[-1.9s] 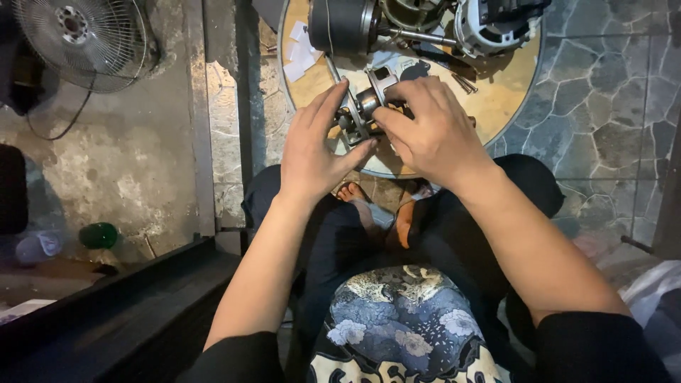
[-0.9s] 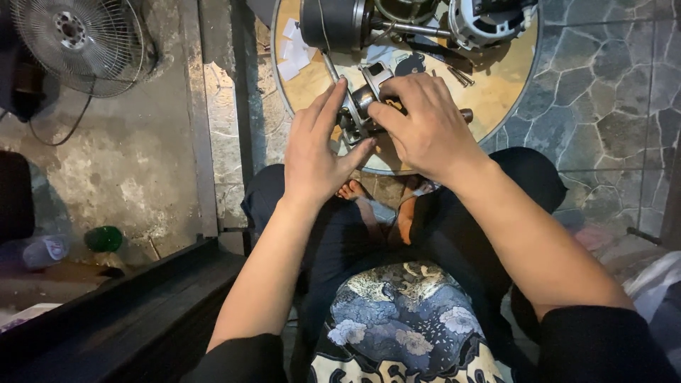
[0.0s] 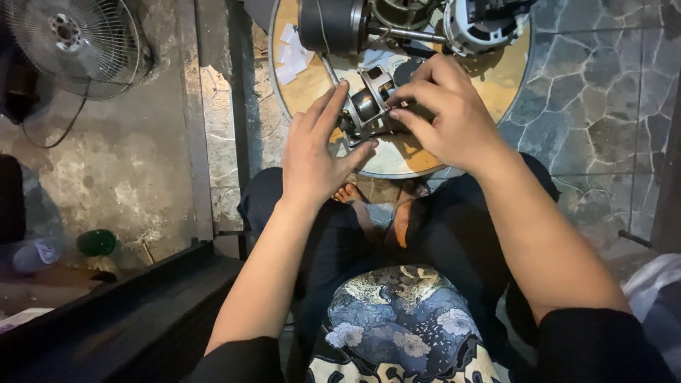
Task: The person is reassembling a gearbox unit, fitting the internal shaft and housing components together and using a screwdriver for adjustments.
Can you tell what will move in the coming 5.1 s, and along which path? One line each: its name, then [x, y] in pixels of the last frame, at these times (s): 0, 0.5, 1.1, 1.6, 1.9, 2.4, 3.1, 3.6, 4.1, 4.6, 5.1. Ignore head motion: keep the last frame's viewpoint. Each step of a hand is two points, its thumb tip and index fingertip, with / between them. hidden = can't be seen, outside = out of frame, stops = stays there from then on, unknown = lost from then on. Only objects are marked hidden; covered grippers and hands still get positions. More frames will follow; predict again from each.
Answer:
silver motor housing with gearbox and shaft: [368, 103] [367, 102] [368, 105] [375, 100] [367, 101] [350, 103] [373, 77] [376, 83] [364, 86] stops
left hand: [372, 147]/[345, 84] [371, 145]/[345, 85] [376, 149]/[342, 89] [379, 144]/[350, 79] [376, 141]/[335, 86] [351, 156]/[311, 92] [388, 132]/[336, 42] [380, 139]/[347, 40] [363, 145]/[347, 43] [371, 133]/[341, 40] [367, 144]/[340, 40]
right hand: [392, 111]/[394, 96] [393, 115]/[393, 97] [403, 117]/[401, 107] [405, 110]/[410, 62] [395, 111]/[402, 52] [358, 139]/[359, 51] [367, 122]/[377, 18] [364, 126]/[387, 37] [357, 136]/[376, 44] [365, 133]/[369, 35] [369, 134]/[377, 37]

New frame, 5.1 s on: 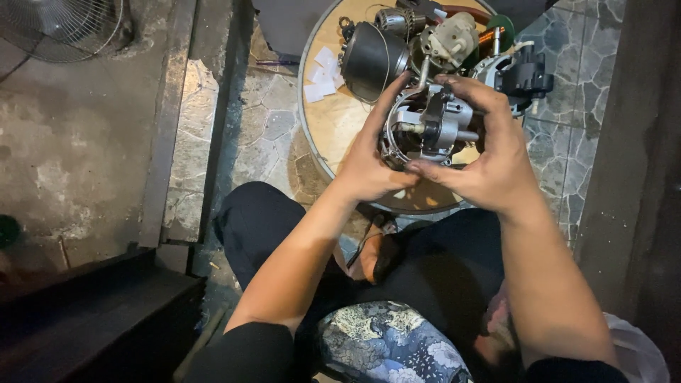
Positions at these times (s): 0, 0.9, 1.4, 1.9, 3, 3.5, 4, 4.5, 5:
silver motor housing with gearbox and shaft: [429, 124] [423, 116] [424, 120] [432, 119] [437, 120] [436, 118] [436, 115] [435, 111] [434, 107]
long thin screw: hidden hidden hidden [487, 156] [463, 156] [455, 156] [451, 153] [452, 150] [438, 154]
left hand: [418, 178]/[403, 78] [424, 160]/[410, 79] [432, 169]/[407, 75] [435, 162]/[417, 80] [438, 163]/[419, 80] [436, 159]/[419, 79] [440, 155]/[417, 76] [442, 151]/[417, 73] [441, 148]/[414, 73]
right hand: [414, 168]/[456, 86] [497, 129]/[497, 117] [445, 150]/[453, 145] [498, 162]/[498, 151] [472, 153]/[484, 145] [459, 157]/[471, 152] [461, 153]/[469, 149] [455, 161]/[459, 150] [439, 160]/[447, 154]

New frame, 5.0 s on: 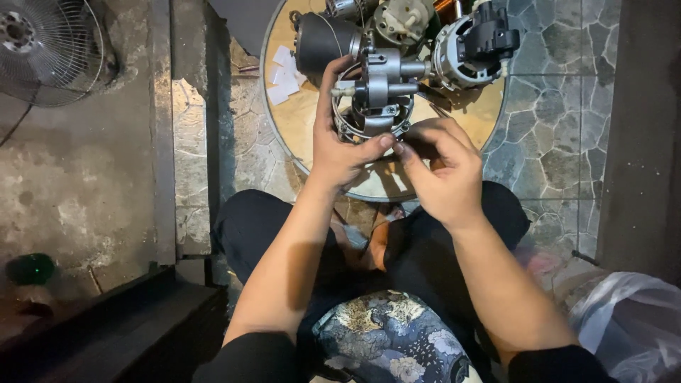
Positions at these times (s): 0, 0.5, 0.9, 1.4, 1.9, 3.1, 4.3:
silver motor housing with gearbox and shaft: [376, 93] [379, 97] [382, 98] [387, 101] [386, 104] [382, 109] [379, 107]
long thin screw: [398, 138] [400, 140] [403, 140] [410, 136] [412, 140] [409, 144] [406, 146]
left hand: [389, 134]/[351, 60] [392, 139]/[353, 63] [395, 138]/[357, 66] [399, 143]/[360, 68] [401, 146]/[359, 68] [400, 153]/[353, 69] [390, 147]/[364, 79]
right hand: [400, 145]/[408, 137] [402, 146]/[408, 141] [405, 146]/[411, 141] [430, 136]/[434, 122] [423, 135]/[429, 138] [422, 143]/[429, 147] [418, 147]/[426, 136]

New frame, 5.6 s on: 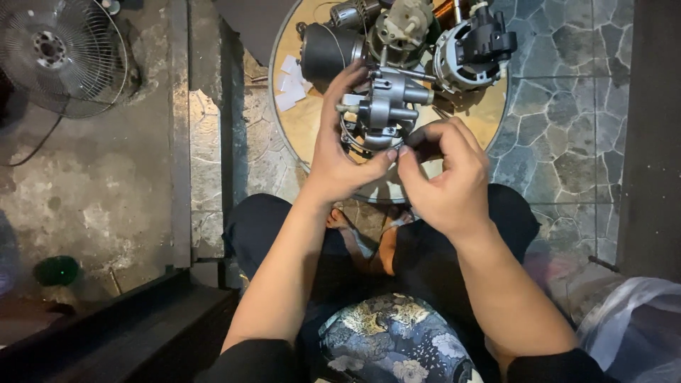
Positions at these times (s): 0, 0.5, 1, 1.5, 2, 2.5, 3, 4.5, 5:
silver motor housing with gearbox and shaft: [380, 109] [373, 104] [364, 97] [344, 109] [360, 111] [354, 107] [366, 106] stops
long thin screw: hidden hidden hidden hidden hidden hidden [487, 104] [385, 134] [395, 134]
left hand: [395, 148]/[362, 73] [373, 147]/[341, 63] [339, 138]/[338, 77] [370, 140]/[323, 83] [379, 147]/[336, 78] [369, 142]/[333, 83] [377, 138]/[346, 82] [374, 132]/[346, 79] [379, 139]/[347, 79]
right hand: [412, 147]/[417, 145] [408, 160]/[420, 100] [397, 146]/[415, 107] [472, 125]/[476, 114] [441, 128]/[449, 125] [436, 125]/[445, 115] [495, 120]/[499, 109] [410, 137]/[392, 134] [409, 136]/[406, 129]

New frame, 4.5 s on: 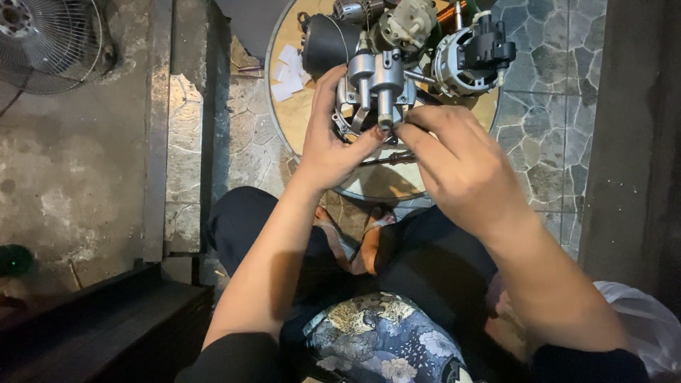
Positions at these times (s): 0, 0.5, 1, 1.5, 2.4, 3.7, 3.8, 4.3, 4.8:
silver motor housing with gearbox and shaft: [375, 94] [379, 97] [379, 94] [377, 92] [371, 88] [389, 97] stops
long thin screw: [396, 128] [404, 128] [403, 131] [403, 129] [390, 132] [413, 134] [411, 134] [407, 132] [404, 132]
left hand: [381, 126]/[355, 71] [386, 133]/[357, 70] [385, 130]/[357, 70] [385, 128]/[354, 69] [377, 123]/[347, 68] [395, 134]/[370, 68] [391, 132]/[366, 68] [389, 132]/[362, 68] [385, 128]/[361, 67]
right hand: [420, 132]/[404, 128] [417, 132]/[416, 124] [417, 134]/[416, 123] [421, 140]/[432, 110] [390, 144]/[401, 136] [421, 138]/[423, 125] [422, 136]/[421, 125] [417, 135]/[418, 117] [407, 135]/[419, 131]

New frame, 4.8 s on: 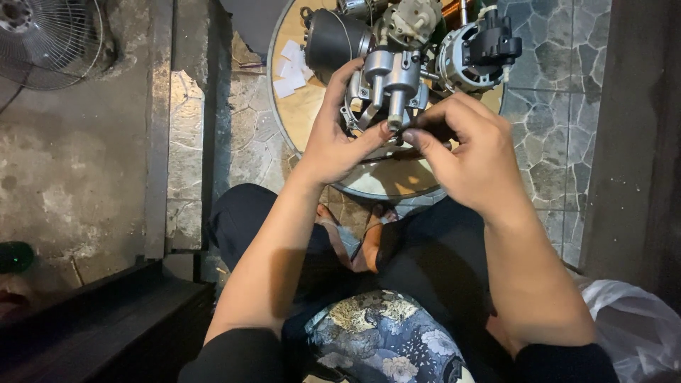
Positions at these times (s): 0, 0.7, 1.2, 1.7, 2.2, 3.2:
left hand: [388, 124]/[364, 63] [385, 126]/[359, 63] [385, 117]/[344, 58] [382, 116]/[367, 82] [381, 116]/[367, 83] [376, 127]/[359, 86]
right hand: [410, 132]/[422, 128] [408, 140]/[417, 118] [417, 127]/[423, 119] [411, 127]/[423, 117] [416, 124]/[421, 118] [467, 112]/[468, 105]

